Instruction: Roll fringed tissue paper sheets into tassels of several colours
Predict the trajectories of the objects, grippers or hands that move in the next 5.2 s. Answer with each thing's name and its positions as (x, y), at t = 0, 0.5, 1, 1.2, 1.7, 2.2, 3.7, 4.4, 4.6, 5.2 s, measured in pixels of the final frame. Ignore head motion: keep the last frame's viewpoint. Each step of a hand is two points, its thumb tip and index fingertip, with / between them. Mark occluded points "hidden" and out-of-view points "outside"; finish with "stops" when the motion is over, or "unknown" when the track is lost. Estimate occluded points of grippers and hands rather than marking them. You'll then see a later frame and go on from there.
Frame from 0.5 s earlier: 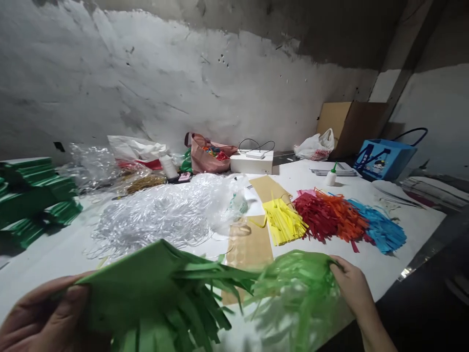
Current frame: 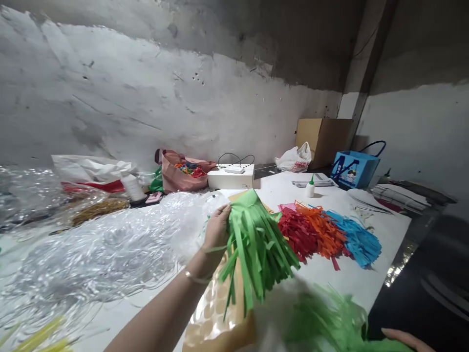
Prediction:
green fringed tissue sheet: (266, 342) outside outside outside outside outside outside outside outside outside
left hand: (231, 201)/(233, 203) (272, 267)/(269, 235) outside outside outside outside outside outside outside outside

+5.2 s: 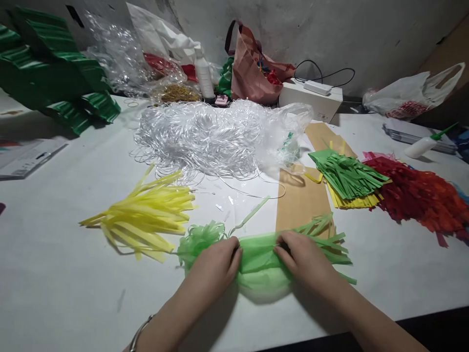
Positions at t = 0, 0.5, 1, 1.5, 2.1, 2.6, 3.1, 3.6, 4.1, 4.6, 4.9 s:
green fringed tissue sheet: (259, 256) (258, 254) (257, 255) (253, 254) (263, 249) (250, 254) (264, 251) (254, 250) (256, 246) stops
left hand: (237, 249)/(235, 261) (234, 243)/(232, 251) (231, 249)/(231, 254) (234, 245)/(234, 250) (250, 266)/(258, 268) (219, 263)/(219, 245) (249, 264)/(262, 257) (233, 258)/(238, 256) (235, 240)/(234, 249) (234, 240)/(234, 247) (235, 243)/(242, 246)
right hand: (278, 247)/(280, 253) (279, 243)/(273, 237) (278, 236)/(273, 227) (273, 251)/(265, 255) (271, 263)/(264, 263) (280, 264)/(267, 257) (276, 265)/(266, 260) (276, 253)/(272, 259) (275, 241)/(278, 250) (279, 242)/(272, 245) (268, 255)/(265, 262)

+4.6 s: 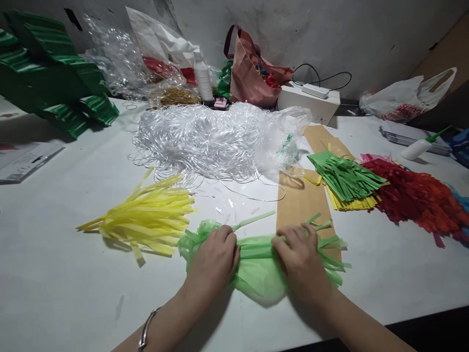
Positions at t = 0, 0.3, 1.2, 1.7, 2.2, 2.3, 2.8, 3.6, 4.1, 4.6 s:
green fringed tissue sheet: (256, 249) (255, 249) (254, 253) (256, 249) (252, 251) (249, 252) (247, 251) (255, 252) (256, 250) (251, 250)
left hand: (235, 243)/(234, 250) (235, 247)/(243, 249) (240, 255)/(242, 261) (235, 248)/(234, 255) (234, 254)/(245, 258) (235, 254)/(245, 259) (242, 251)/(243, 258) (235, 250)/(239, 257) (238, 245)/(238, 251) (243, 245)/(244, 255)
right hand: (279, 245)/(273, 248) (269, 258)/(266, 265) (273, 256)/(270, 265) (278, 244)/(276, 250) (269, 254)/(262, 260) (261, 257)/(257, 262) (254, 251)/(256, 261) (282, 252)/(274, 260) (276, 243)/(274, 251) (266, 251)/(263, 259)

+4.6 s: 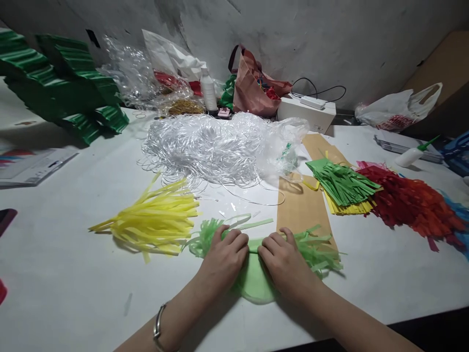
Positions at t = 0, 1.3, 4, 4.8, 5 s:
green fringed tissue sheet: (253, 251) (422, 207) hidden hidden (338, 225)
left hand: (245, 246)/(246, 256) (242, 257)/(254, 241) (281, 159)/(279, 154) (287, 145)/(284, 146) (300, 168)/(294, 171)
right hand: (267, 253)/(264, 261) (464, 213)/(455, 208) unknown

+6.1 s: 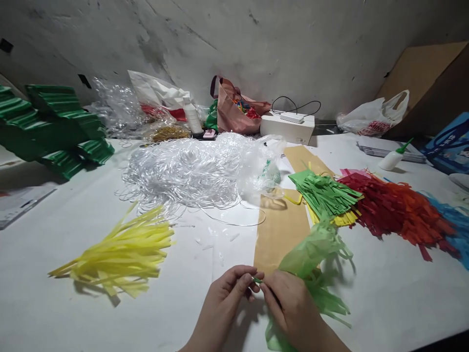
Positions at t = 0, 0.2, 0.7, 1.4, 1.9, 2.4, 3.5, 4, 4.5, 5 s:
green fringed tissue sheet: (304, 269) (306, 269) (304, 270) (306, 272) (305, 270) (300, 270) (290, 299) (263, 316) (112, 237) (115, 235)
green fringed tissue sheet: (257, 259) (257, 259) (257, 259) (257, 259) (257, 259) (257, 259) (257, 259) (319, 250) (302, 256) (284, 261)
left hand: (254, 272)/(257, 275) (255, 272)/(257, 279) (255, 277)/(255, 286) (256, 284)/(256, 295) (255, 286)/(260, 293) (256, 291)/(261, 294) (247, 278)/(246, 290) (208, 277)/(210, 283) (18, 254)/(24, 253) outside/(243, 332)
right hand: (266, 288)/(262, 298) (266, 289)/(263, 302) (263, 291)/(265, 309) (262, 293)/(264, 313) (262, 292)/(263, 311) (263, 295)/(261, 310) (271, 291)/(266, 288) (270, 268)/(285, 267) unknown

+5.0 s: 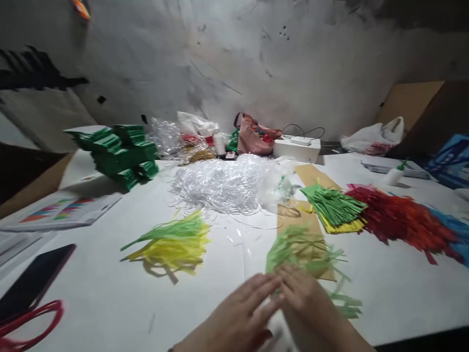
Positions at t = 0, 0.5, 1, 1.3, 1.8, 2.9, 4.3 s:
green fringed tissue sheet: (300, 262) (284, 288) (288, 293) (292, 297) (288, 300) (278, 281) (281, 286)
left hand: (256, 320)/(276, 293) (268, 317)/(269, 282) outside/(316, 336) outside/(294, 287) (263, 323)/(283, 306) (260, 281)/(267, 277) (273, 298)/(279, 300)
right hand: (288, 285)/(277, 279) (306, 318)/(291, 306) (303, 331)/(288, 315) (302, 335)/(291, 325) (310, 325)/(292, 314) (294, 271)/(293, 284) (292, 300)/(285, 297)

